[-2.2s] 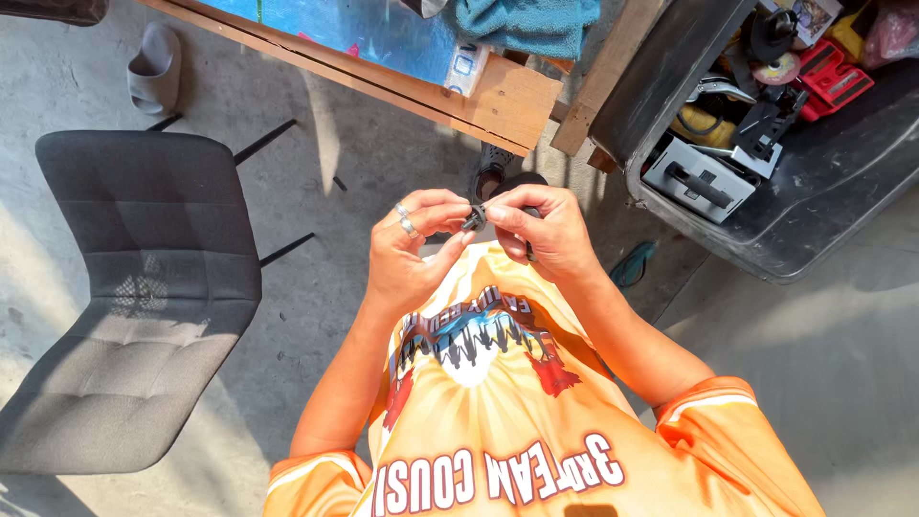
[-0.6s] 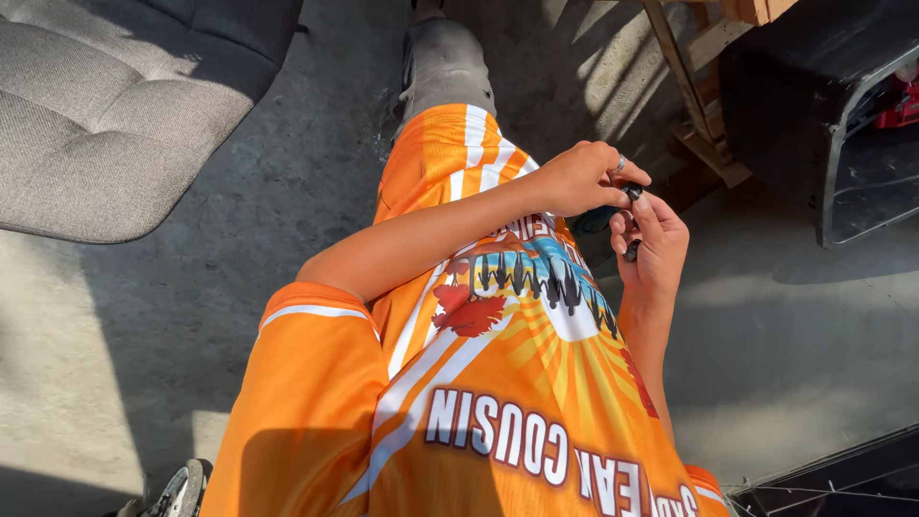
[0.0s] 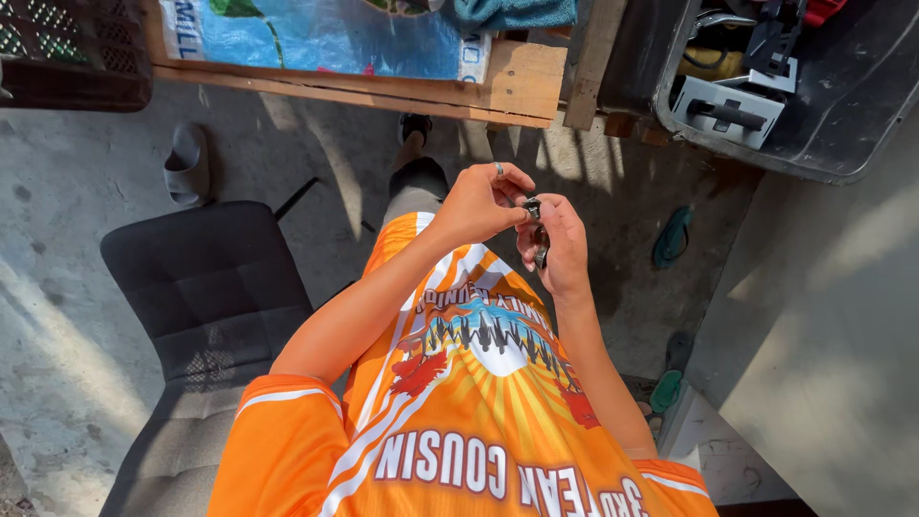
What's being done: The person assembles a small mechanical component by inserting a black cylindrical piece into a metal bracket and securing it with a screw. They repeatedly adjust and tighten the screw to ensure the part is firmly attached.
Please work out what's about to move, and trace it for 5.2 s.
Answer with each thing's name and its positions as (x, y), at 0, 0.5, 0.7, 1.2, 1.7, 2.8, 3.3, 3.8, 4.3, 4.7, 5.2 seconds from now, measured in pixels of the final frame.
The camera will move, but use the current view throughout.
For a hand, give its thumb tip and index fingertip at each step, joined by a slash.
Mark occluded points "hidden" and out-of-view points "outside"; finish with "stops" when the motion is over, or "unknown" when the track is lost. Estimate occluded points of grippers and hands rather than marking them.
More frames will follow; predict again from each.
black welding helmet with headband: hidden hidden outside (494, 26) (504, 26) (475, 5) (475, 14) (476, 7) (472, 12) (476, 23) (469, 38)
black round knob nut: (541, 257) (623, 157) (608, 108) (526, 82) (516, 74) (531, 56) (519, 52) (517, 56) (511, 49) (499, 40) hidden
short black plastic bolt: (531, 208) (613, 115) (589, 67) hidden hidden (520, 33) (517, 36) (515, 38) hidden hidden hidden
right hand: (546, 206)/(535, 208) (624, 106)/(625, 118) (600, 57)/(601, 69) (512, 41)/(510, 45) (494, 44)/(490, 41) (534, 19)/(495, 15) (528, 32)/(513, 19) (521, 40)/(507, 20) (508, 26)/(493, 20) (498, 21)/(486, 11) (476, 38)/(474, 31)

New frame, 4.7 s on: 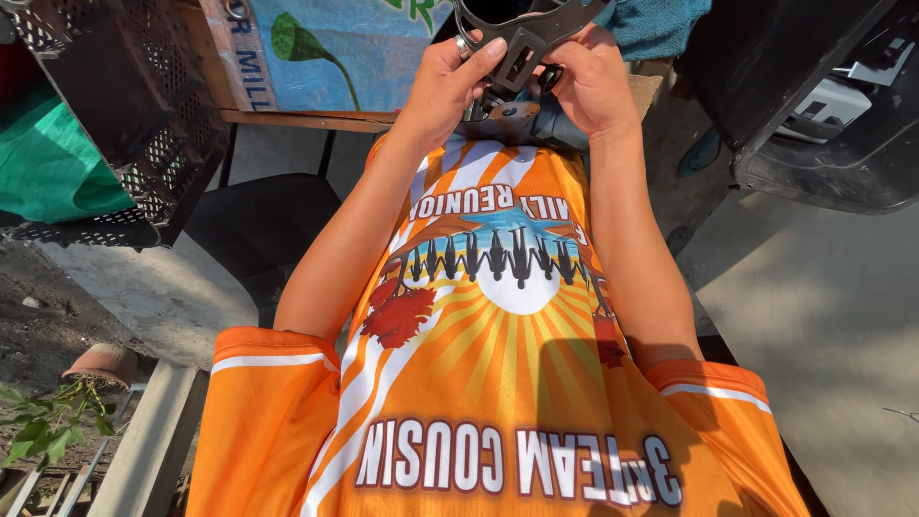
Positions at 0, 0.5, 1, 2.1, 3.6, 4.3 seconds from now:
black welding helmet with headband: (523, 65) (511, 71) (528, 49) (528, 49) (522, 24) (531, 43)
black round knob nut: (550, 78) hidden hidden (581, 176) hidden hidden
short black plastic bolt: hidden hidden (533, 109) (523, 117) (490, 67) (497, 81)
left hand: (497, 51)/(507, 48) (479, 46)/(490, 46) (531, 127)/(534, 82) (506, 120)/(523, 108) (479, 45)/(477, 70) (491, 48)/(493, 68)
right hand: (552, 50)/(537, 34) (519, 53)/(517, 40) (550, 121)/(550, 98) (570, 124)/(567, 114) (507, 10)/(506, 10) (540, 33)/(530, 45)

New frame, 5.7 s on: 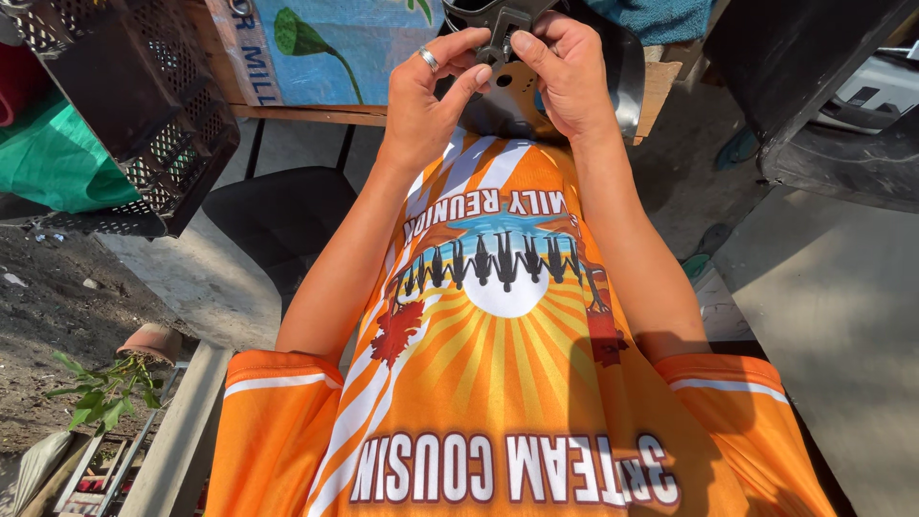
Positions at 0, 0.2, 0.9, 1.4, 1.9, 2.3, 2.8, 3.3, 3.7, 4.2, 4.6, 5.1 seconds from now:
black welding helmet with headband: (531, 69) (533, 70) (539, 73) (538, 76) (538, 76) (537, 79) (538, 77) (538, 81) (528, 74) (507, 87) (520, 85) (530, 89)
black round knob nut: hidden hidden hidden hidden hidden (557, 76) (542, 66) (549, 88) (552, 95) (548, 92) (553, 90) (560, 87)
short black plastic bolt: (488, 55) (494, 57) (506, 56) (512, 52) (507, 54) (508, 55) (501, 59) (511, 82) (491, 54) (495, 70) (499, 83) (499, 82)
left hand: (485, 74)/(487, 43) (488, 70)/(489, 38) (505, 65)/(503, 38) (511, 63)/(502, 46) (509, 65)/(500, 41) (506, 65)/(501, 45) (498, 69)/(489, 35) (493, 91)/(511, 20) (486, 75)/(492, 22) (485, 87)/(508, 25) (485, 92)/(495, 25) (488, 102)/(489, 52)
right hand: (521, 42)/(515, 38) (523, 38)/(517, 39) (532, 39)/(520, 42) (540, 33)/(521, 42) (548, 31)/(524, 43) (558, 27)/(531, 41) (546, 89)/(523, 50) (534, 111)/(524, 71) (515, 100)/(520, 95) (512, 107)/(526, 71) (514, 84)/(525, 74) (518, 77)/(526, 79)

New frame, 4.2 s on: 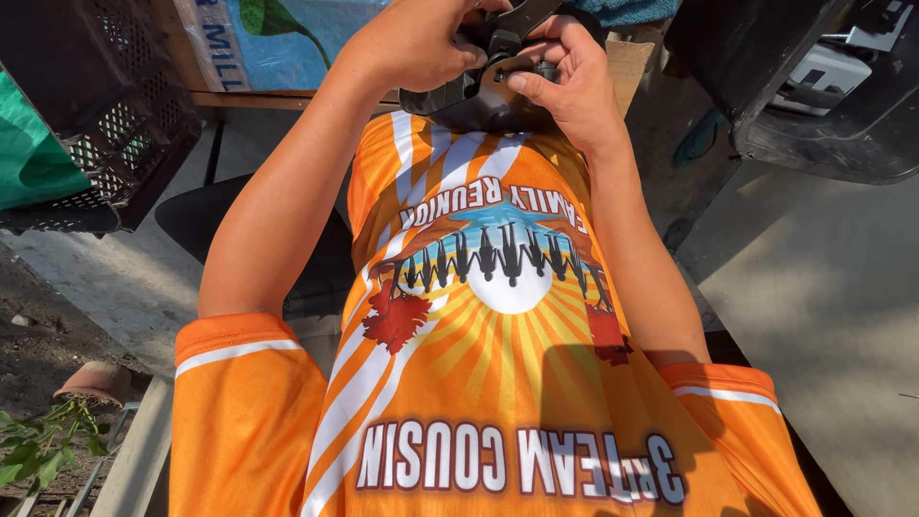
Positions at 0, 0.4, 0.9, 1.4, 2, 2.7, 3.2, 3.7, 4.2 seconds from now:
black welding helmet with headband: (505, 65) (518, 63) (527, 68) (523, 69) (528, 69) (545, 84) (518, 79) (536, 46) (544, 48)
black round knob nut: (546, 70) (549, 70) (557, 66) (559, 62) (557, 71) (564, 67) (582, 49) (581, 85) (583, 88)
short black plastic bolt: (491, 50) (495, 62) (494, 63) (498, 65) (497, 71) (513, 71) (482, 62) (496, 56) (511, 50)
left hand: (481, 66)/(505, 3) (481, 71)/(493, 2) (483, 83)/(484, 33) (471, 44)/(486, 24) (483, 50)/(488, 20) (497, 75)/(502, 29) (479, 53)/(475, 28) (500, 56)/(494, 5) (496, 53)/outside
right hand: (510, 85)/(524, 50) (512, 62)/(521, 54) (516, 55)/(523, 58) (516, 50)/(526, 56) (513, 59)/(532, 65) (521, 56)/(541, 61) (590, 70)/(568, 30) (604, 97)/(571, 62) (575, 106)/(568, 76)

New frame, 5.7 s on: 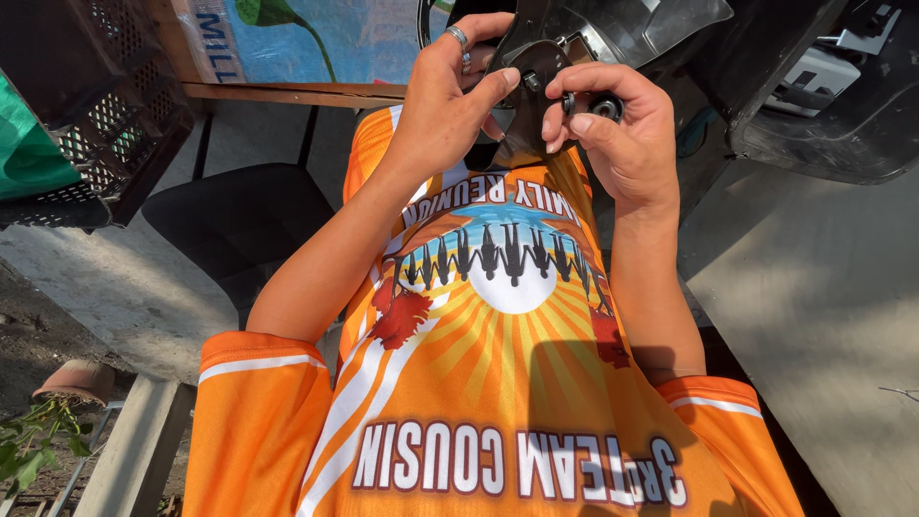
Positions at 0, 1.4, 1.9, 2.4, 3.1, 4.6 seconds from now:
black welding helmet with headband: (567, 50) (557, 46) (550, 57) (534, 52) (504, 33) (547, 46)
black round knob nut: (606, 109) (574, 115) (573, 103) (561, 88) (530, 78) (548, 107)
short black plastic bolt: (531, 80) (537, 86) (525, 118) (504, 77) hidden hidden
small black washer: (567, 105) (541, 88) (527, 118) (504, 77) hidden hidden
left hand: (512, 75)/(514, 20) (525, 88)/(526, 29) (522, 128)/(529, 55) (501, 94)/(494, 31) (509, 80)/(499, 19) (531, 109)/(526, 56)
right hand: (577, 119)/(569, 86) (537, 106)/(549, 82) (535, 125)/(545, 78) (540, 114)/(546, 61) (525, 102)/(541, 68) (578, 90)/(564, 106)

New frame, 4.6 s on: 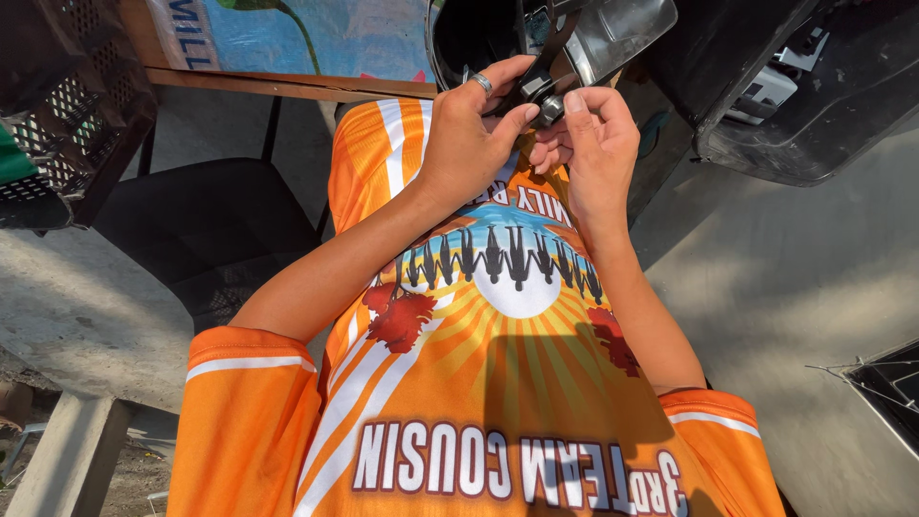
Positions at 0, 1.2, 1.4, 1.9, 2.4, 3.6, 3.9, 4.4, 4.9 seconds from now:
black welding helmet with headband: (553, 50) (535, 46) (533, 43) (522, 46) (503, 36) (475, 48) (471, 48) (473, 47) (495, 46)
black round knob nut: (550, 109) (535, 60) (538, 59) (536, 52) (513, 64) (509, 82) (526, 106) (532, 98) (535, 90)
left hand: (534, 110)/(532, 58) (515, 89)/(503, 22) (515, 84)/(501, 10) (505, 78)/(513, 57) (482, 83)/(485, 60) (473, 85)/(471, 45) (491, 114)/(485, 93) (506, 105)/(494, 66) (511, 107)/(493, 58)
right hand: (581, 94)/(564, 109) (532, 83)/(547, 51) (534, 85)/(548, 50) (525, 71)/(545, 39) (509, 84)/(520, 48) (503, 100)/(515, 74) (514, 121)/(525, 97) (532, 99)/(534, 84) (531, 98)/(540, 77)

